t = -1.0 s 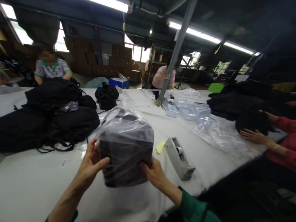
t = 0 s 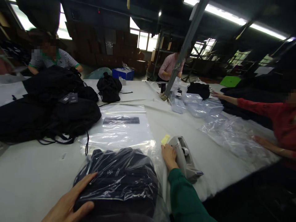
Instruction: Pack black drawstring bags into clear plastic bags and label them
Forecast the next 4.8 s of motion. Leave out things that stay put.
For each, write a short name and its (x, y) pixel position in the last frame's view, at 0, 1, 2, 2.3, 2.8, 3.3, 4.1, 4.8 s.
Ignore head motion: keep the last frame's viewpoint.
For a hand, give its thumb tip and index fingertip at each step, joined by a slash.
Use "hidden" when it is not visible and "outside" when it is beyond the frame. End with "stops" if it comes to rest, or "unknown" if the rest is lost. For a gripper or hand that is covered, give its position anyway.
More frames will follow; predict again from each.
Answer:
black bag packed in clear plastic: (118, 185) (123, 175) (123, 175) (123, 175) (123, 175) (123, 175) (123, 175) (120, 201)
yellow label backing strip: (165, 140) (146, 185) (166, 156) (167, 156) (161, 161) (166, 169) (162, 135) (162, 135)
small white barcode label: hidden hidden (178, 157) (181, 154) (183, 149) (186, 148) (191, 145) (135, 152)
left hand: (88, 198)/(93, 173) (144, 172)/(147, 162) (186, 163)/(182, 146) (185, 157)/(180, 149) (186, 149)/(178, 156) (195, 152)/(183, 154) (175, 129)/(168, 133) (106, 168)/(108, 158)
right hand: (162, 145)/(163, 148) (157, 205)/(149, 189) (183, 160)/(178, 154) (186, 156)/(182, 154) (188, 151)/(185, 147) (198, 149)/(196, 149) (200, 148)/(196, 147) (138, 154)/(137, 151)

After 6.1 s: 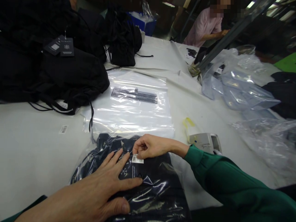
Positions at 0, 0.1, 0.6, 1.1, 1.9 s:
small white barcode label: (138, 158) (138, 159) (137, 159) (138, 155) (150, 141)
left hand: (123, 203)/(138, 179) (123, 203)/(138, 178) (127, 203)/(142, 177) (131, 209)/(145, 178) (132, 201)/(142, 171)
right hand: (139, 156)/(135, 157) (139, 157)/(135, 156) (141, 156)/(136, 156) (146, 145)/(144, 142) (149, 138)/(149, 140)

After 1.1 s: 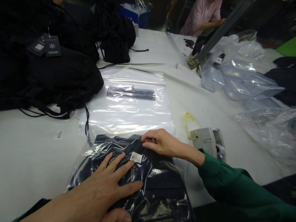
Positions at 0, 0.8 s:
small white barcode label: (136, 157) (147, 142)
left hand: (129, 218)/(144, 182) (130, 209)/(141, 174)
right hand: (144, 146)/(142, 142) (146, 139)/(147, 140)

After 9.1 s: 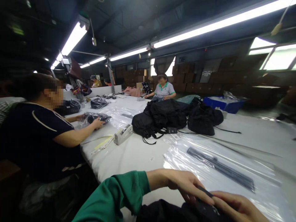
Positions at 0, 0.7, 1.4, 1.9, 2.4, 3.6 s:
black drawstring bag: (180, 212) outside outside outside outside outside
left hand: (215, 207)/(206, 200) (187, 210)/(191, 191) (171, 200)/(163, 199) (185, 208)/(174, 209) (186, 211)/(176, 216) outside
right hand: (208, 192)/(201, 191) (222, 209)/(211, 201) unknown

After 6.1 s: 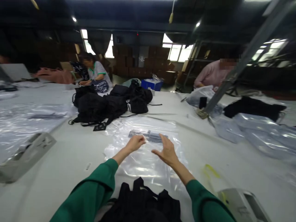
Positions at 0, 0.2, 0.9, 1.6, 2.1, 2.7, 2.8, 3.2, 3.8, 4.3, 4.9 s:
black drawstring bag: (141, 207) (141, 207) (141, 207) (141, 207) (141, 207) outside outside outside outside outside outside
clear plastic bag with printed warning: (147, 154) (148, 154) (150, 153) (147, 152) (155, 154) (150, 153) (150, 153) (150, 153) (150, 153) (150, 153) (146, 153)
left hand: (180, 153)/(179, 149) (169, 148)/(168, 143) (122, 139)/(126, 133) (116, 145)/(114, 146) (125, 156)/(119, 155) (130, 157)/(129, 146) (131, 157)/(132, 144) (146, 196)/(147, 196) (141, 207)/(142, 210) (141, 219)/outside (147, 183)/(147, 181)

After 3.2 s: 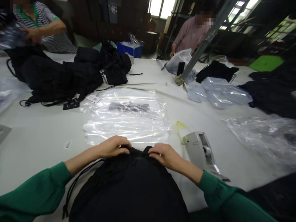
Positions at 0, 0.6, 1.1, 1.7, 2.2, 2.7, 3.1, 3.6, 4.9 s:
black drawstring bag: (129, 188) (133, 189) (134, 195) (135, 181) stops
clear plastic bag with printed warning: (128, 117) (128, 117) (128, 117) (128, 119) (134, 119) (136, 121) (136, 126) (134, 137) (133, 128)
left hand: (131, 151)/(132, 151) (129, 158)/(130, 160) (129, 166)/(135, 166) (131, 142)/(131, 141) (119, 119)/(117, 121) (101, 120)/(97, 122) (109, 143)/(107, 141) (110, 159)/(104, 166) (104, 132)/(106, 143)
right hand: (150, 153)/(148, 155) (151, 165)/(148, 167) (151, 165)/(149, 166) (158, 128)/(158, 130) (155, 128)/(159, 128) (173, 127)/(173, 129) (169, 136)/(168, 134) (163, 160)/(164, 169) (163, 136)/(157, 144)

